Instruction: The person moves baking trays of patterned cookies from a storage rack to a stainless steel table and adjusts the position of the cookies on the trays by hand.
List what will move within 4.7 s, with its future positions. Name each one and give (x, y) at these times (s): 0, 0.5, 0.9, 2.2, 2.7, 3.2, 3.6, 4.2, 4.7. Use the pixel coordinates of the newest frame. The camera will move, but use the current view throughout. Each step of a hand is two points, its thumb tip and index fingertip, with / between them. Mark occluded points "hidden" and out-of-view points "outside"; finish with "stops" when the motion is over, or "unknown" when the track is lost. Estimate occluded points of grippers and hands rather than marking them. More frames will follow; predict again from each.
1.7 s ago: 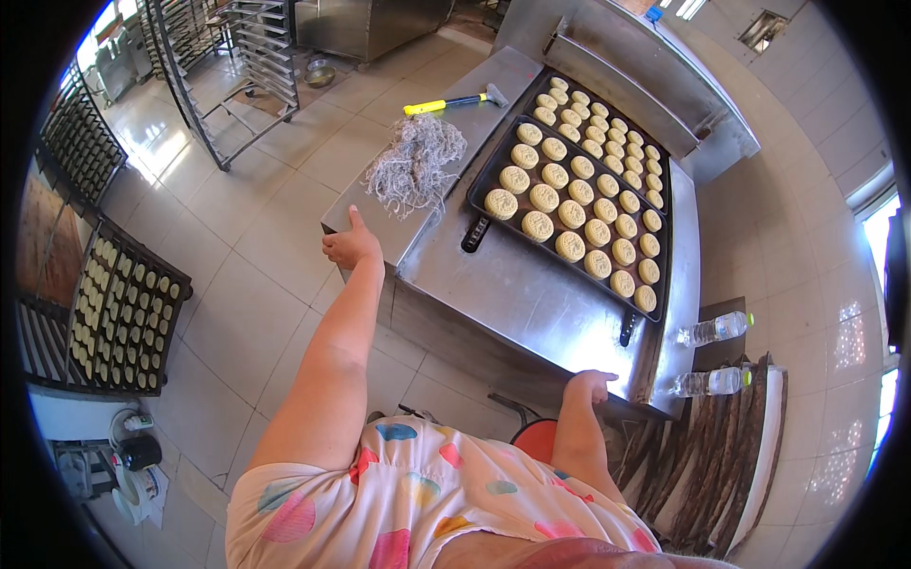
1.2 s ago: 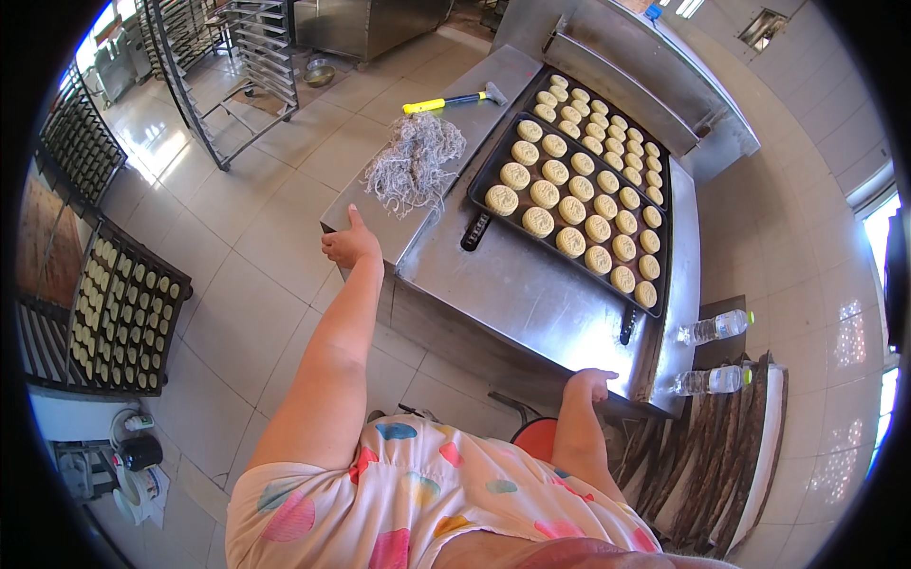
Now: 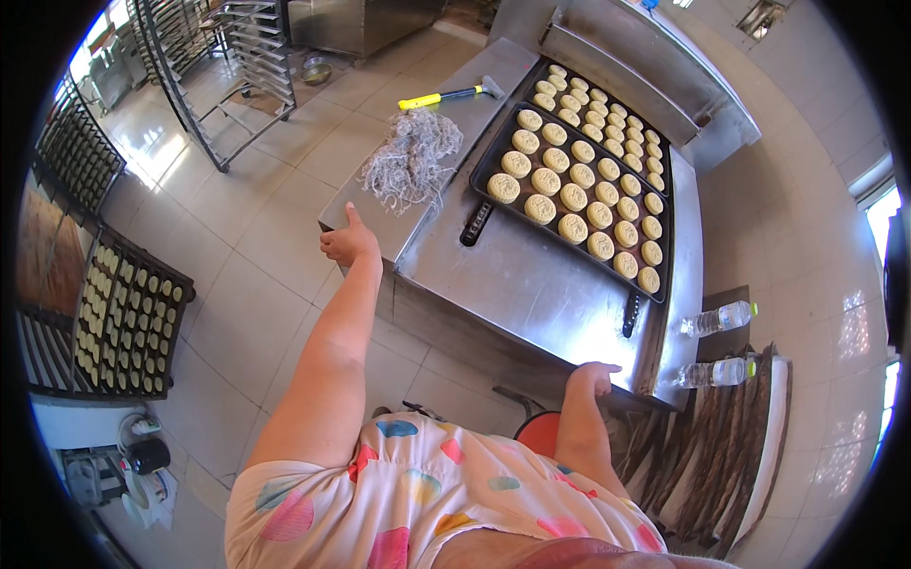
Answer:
dark baking tray of patterned cookies: (147, 324) (147, 324) (147, 324) (147, 324) (147, 324) (147, 324) (147, 324) (130, 310) (157, 330)
round patterned cookie: hidden hidden hidden hidden hidden (99, 309) (99, 309) (102, 311) (111, 324)
round patterned cookie: hidden hidden hidden hidden hidden (98, 328) (98, 328) (102, 330) (114, 346)
left hand: (351, 206)/(328, 238) (348, 208)/(326, 241) (345, 209)/(323, 242) (354, 254)/(347, 262) (192, 434)/(195, 441) (177, 426)/(184, 427) (114, 381)/(117, 382) (108, 373)/(109, 374) (104, 410)/(117, 409)
right hand: (620, 370)/(598, 390) (617, 371)/(597, 390) (614, 372)/(594, 391) (537, 388)/(526, 390) (318, 343)/(323, 348) (188, 324)/(195, 327) (127, 281)/(131, 284) (129, 275)/(130, 275) (135, 244)/(142, 255)

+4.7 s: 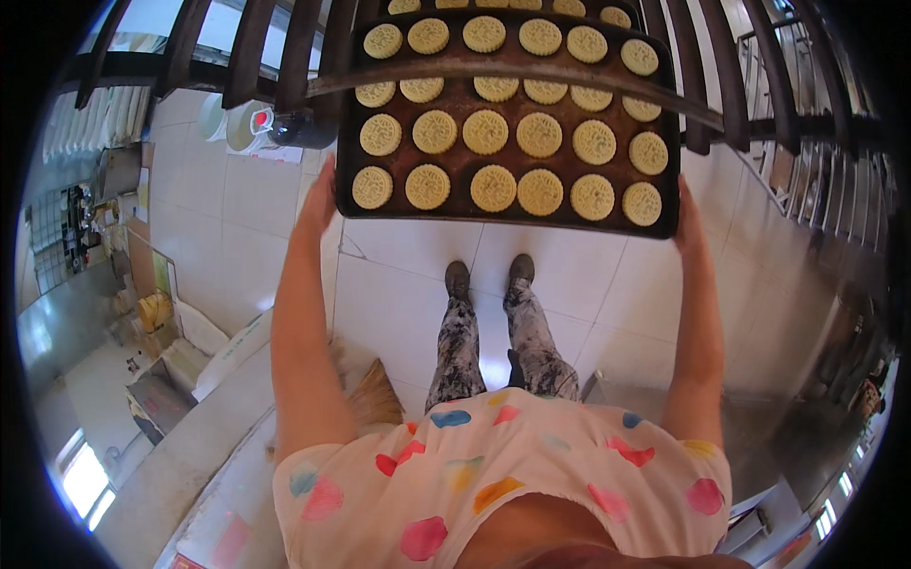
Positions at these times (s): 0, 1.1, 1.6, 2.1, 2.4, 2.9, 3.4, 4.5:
dark baking tray of patterned cookies: (510, 114) (612, 383) (636, 471) (636, 445) (638, 444) (641, 451) (642, 459) (643, 475)
round patterned cookie: (541, 192) (560, 486) (577, 520) (581, 480) (582, 474) (586, 475) (590, 485) (591, 482)
round patterned cookie: (492, 188) (541, 467) (586, 502) (595, 455) (596, 447) (599, 448) (602, 457) (606, 452)
round patterned cookie: (495, 84) (625, 446) (650, 513) (656, 479) stops
round patterned cookie: (545, 87) (640, 464) (638, 529) (639, 499) stops
left hand: (332, 157)/(355, 160) (484, 375)/(496, 353) (672, 435)/(672, 405) (697, 390)/(689, 361) (693, 378)/(683, 344) (694, 382)/(687, 366) (666, 376)/(680, 343) (623, 380)/(615, 379)
right hand: (684, 179)/(660, 175) (629, 497)/(618, 479) (576, 542)/(565, 527) (566, 522)/(555, 506) (565, 521)/(557, 505) (568, 520)/(564, 510) (592, 478)/(601, 487) (599, 451)/(610, 461)

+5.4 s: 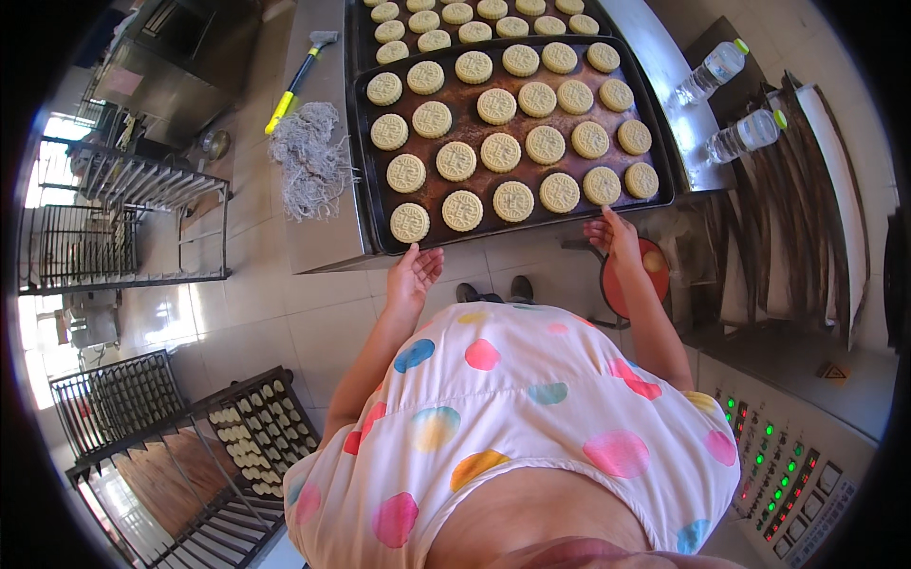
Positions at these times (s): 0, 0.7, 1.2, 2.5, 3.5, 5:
dark baking tray of patterned cookies: (512, 132) (513, 129) (510, 126) (487, 108) stops
round patterned cookie: (559, 192) (560, 188) (555, 182) (537, 158) stops
round patterned cookie: (514, 201) (511, 195) (508, 190) (491, 166) stops
round patterned cookie: (495, 107) (495, 105) (491, 104) (480, 94) (471, 83) (471, 83)
round patterned cookie: (537, 100) (535, 99) (530, 97) (528, 87) (521, 83) (512, 73)
left hand: (414, 245)/(429, 250) (407, 237)/(418, 243) (405, 237)/(416, 246) (341, 215)/(337, 224) (340, 215)/(336, 226) (310, 246)/(321, 279)
right hand: (605, 208)/(598, 217) (605, 201)/(604, 210) (599, 197)/(593, 211) (475, 107)/(473, 79) (521, 91)/(526, 68) (711, 172)/(703, 197)

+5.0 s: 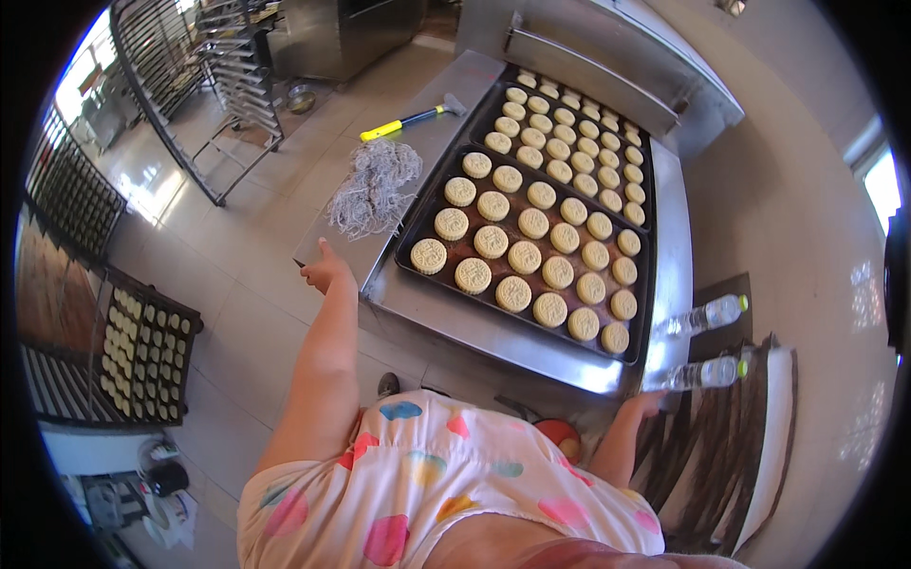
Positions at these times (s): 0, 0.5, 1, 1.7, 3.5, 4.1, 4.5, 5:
left hand: (322, 242)/(306, 274) (327, 239)/(310, 269) (331, 237)/(314, 268) (330, 240)/(315, 272) (324, 268)/(318, 270) (353, 250)/(345, 254) stops
right hand: (666, 389)/(648, 407) (653, 393)/(664, 403) (670, 393)/(654, 415) (667, 389)/(655, 410) (533, 348)/(522, 354) (529, 340)/(521, 348) stops

